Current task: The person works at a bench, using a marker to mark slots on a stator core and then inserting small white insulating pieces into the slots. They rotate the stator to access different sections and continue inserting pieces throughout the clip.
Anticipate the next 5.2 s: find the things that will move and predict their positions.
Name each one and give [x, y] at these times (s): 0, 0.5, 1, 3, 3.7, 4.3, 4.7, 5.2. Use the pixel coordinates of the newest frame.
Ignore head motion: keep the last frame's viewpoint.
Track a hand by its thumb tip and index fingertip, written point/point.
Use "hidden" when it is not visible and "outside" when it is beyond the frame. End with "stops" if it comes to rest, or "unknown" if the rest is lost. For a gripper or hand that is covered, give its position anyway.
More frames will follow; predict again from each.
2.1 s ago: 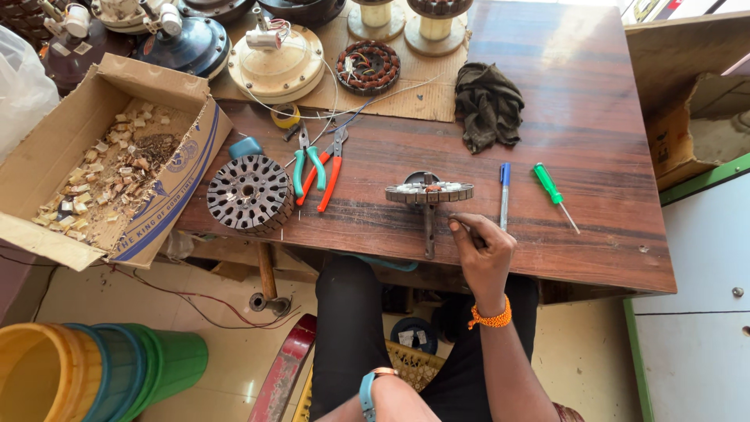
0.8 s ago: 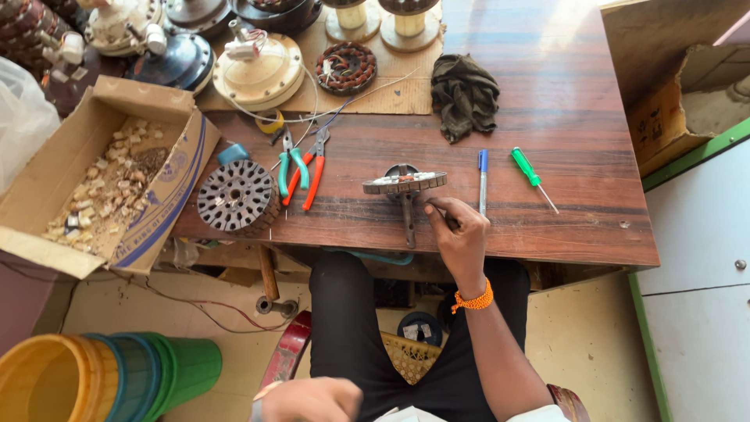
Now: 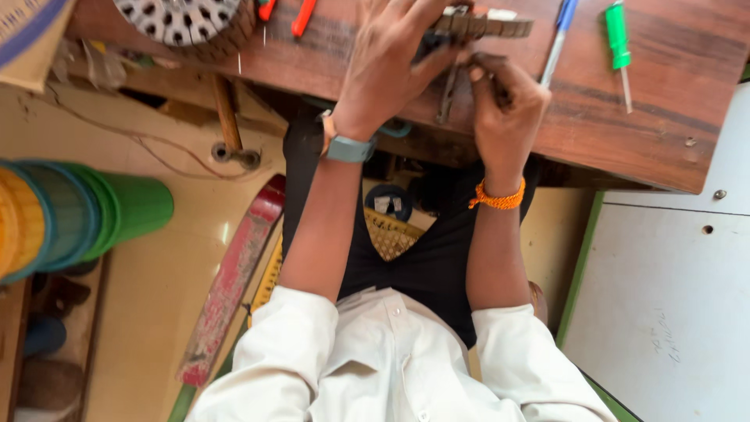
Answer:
slotted stator core on a shaft: hidden hidden hidden [444, 21] [475, 21] [499, 15] stops

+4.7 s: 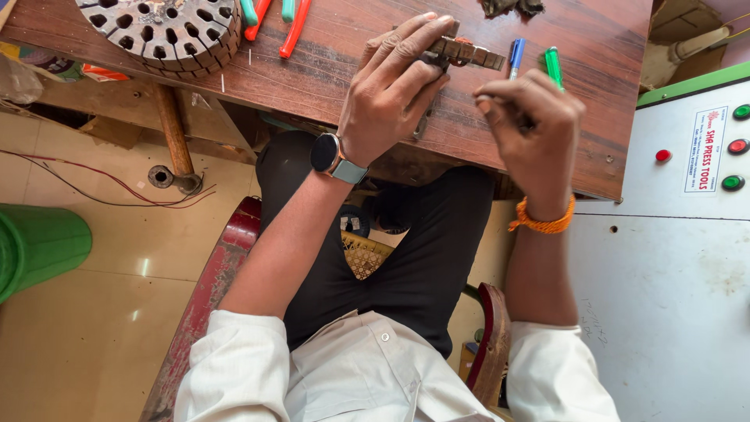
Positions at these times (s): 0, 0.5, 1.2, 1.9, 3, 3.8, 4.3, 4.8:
slotted stator core on a shaft: [451, 50] [452, 55] [443, 64] [444, 65] [443, 62] [450, 63] [436, 48] [438, 61]
left hand: [445, 76]/[434, 72] [442, 67]/[433, 65] [442, 86]/[466, 37] [428, 100]/[450, 95] [439, 77]/[431, 74] [451, 86]/[457, 58] [436, 68]/[454, 28] [434, 75]/[452, 38]
right hand: [480, 94]/[483, 90] [479, 17]/[480, 13] [488, 58]/[494, 58] [443, 128]/[445, 124] [471, 34]/[477, 38] [464, 5]/[466, 0] [485, 44]/[491, 44] [462, 81]/[470, 85]

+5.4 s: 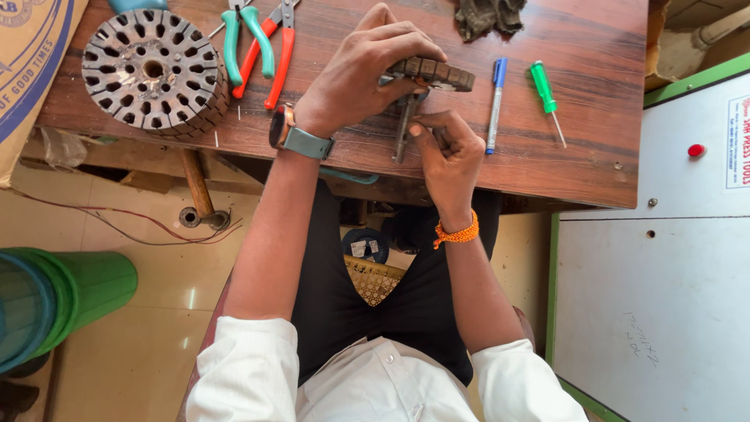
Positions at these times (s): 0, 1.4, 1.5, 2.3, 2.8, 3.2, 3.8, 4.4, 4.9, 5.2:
slotted stator core on a shaft: [424, 73] [438, 65] [434, 62] [444, 72] [436, 73] [440, 72] [440, 70] [443, 60] [451, 63] [449, 68]
left hand: [421, 88]/[437, 55] [432, 89]/[423, 89] [433, 85]/[423, 85] [450, 95]/[442, 57] [443, 93]/[439, 53] [443, 90]/[447, 52] [430, 97]/[426, 99] [437, 78]/[425, 75] [443, 79]/[434, 73] [442, 85]/[438, 68]
right hand: [413, 124]/[416, 126] [468, 93]/[473, 92] [464, 73]/[469, 75] [461, 25]/[466, 23] [469, 77]/[481, 80] [449, 99]/[456, 106] [446, 126]/[448, 120] [470, 40]/[470, 38] [472, 23]/[472, 24] [460, 29]/[465, 25]

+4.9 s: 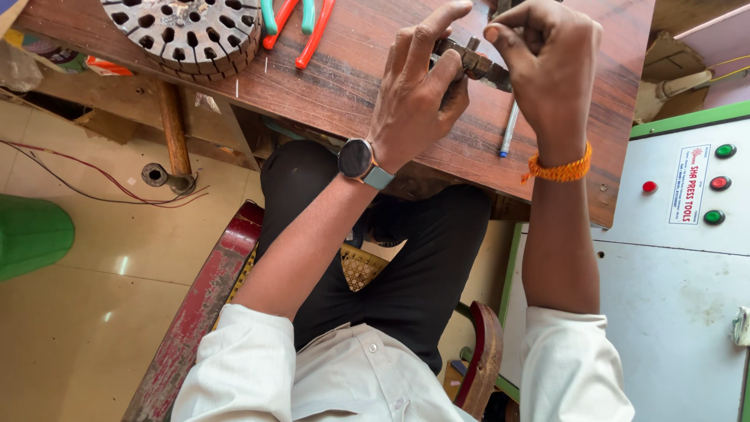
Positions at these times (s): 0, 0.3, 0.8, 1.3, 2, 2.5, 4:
slotted stator core on a shaft: [471, 62] [468, 66] [456, 72] [457, 72] [458, 73] [451, 67] [474, 69]
left hand: [459, 77]/[453, 69] [456, 82]/[459, 64] [457, 92]/[475, 50] [457, 92]/[476, 57] [450, 94]/[475, 94] [434, 96]/[427, 101] [466, 81]/[457, 74]
right hand: [497, 28]/[497, 29] [480, 32]/[485, 29] [488, 43]/[495, 47] [496, 83]/[503, 86] [445, 119]/[451, 118] [448, 130]/[451, 121] [494, 27]/[496, 26]

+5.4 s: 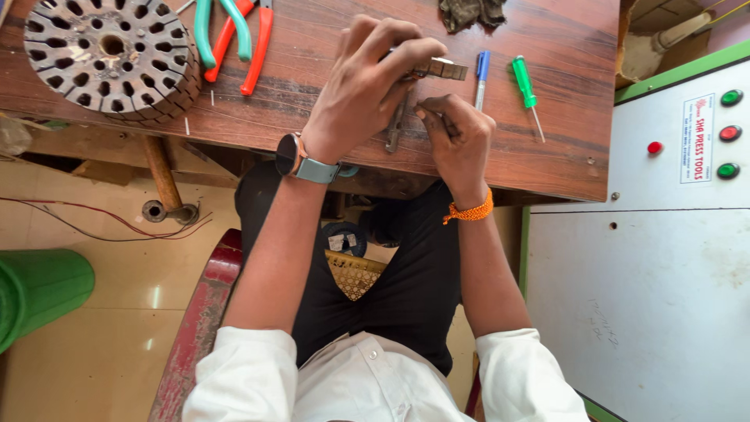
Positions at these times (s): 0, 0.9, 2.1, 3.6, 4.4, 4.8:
slotted stator core on a shaft: [422, 67] [414, 54] [433, 64] [412, 59] stops
left hand: [413, 79]/[439, 53] [402, 76]/[392, 74] [441, 78]/[445, 40] [399, 95]/[423, 83] [392, 75]/[387, 75] [398, 74]/[386, 79]
right hand: [423, 109]/[422, 107] [450, 106]/[453, 102] [466, 20]/[486, 26] [411, 121]/[412, 115] [409, 127]/[408, 118] [406, 131]/[408, 123]

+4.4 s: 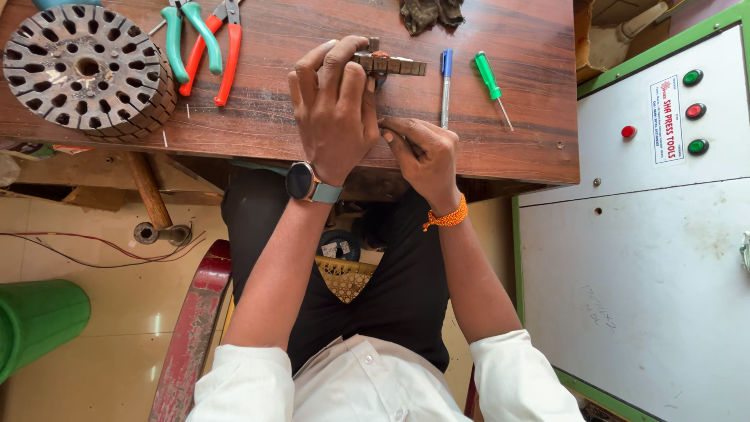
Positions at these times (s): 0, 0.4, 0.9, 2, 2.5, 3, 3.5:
left hand: [365, 81]/[360, 82] [370, 80]/[360, 86] [367, 79]/[356, 87] [361, 85]/[351, 96] [359, 85]/[349, 96] [357, 84]/[348, 92] [358, 81]/[352, 90]

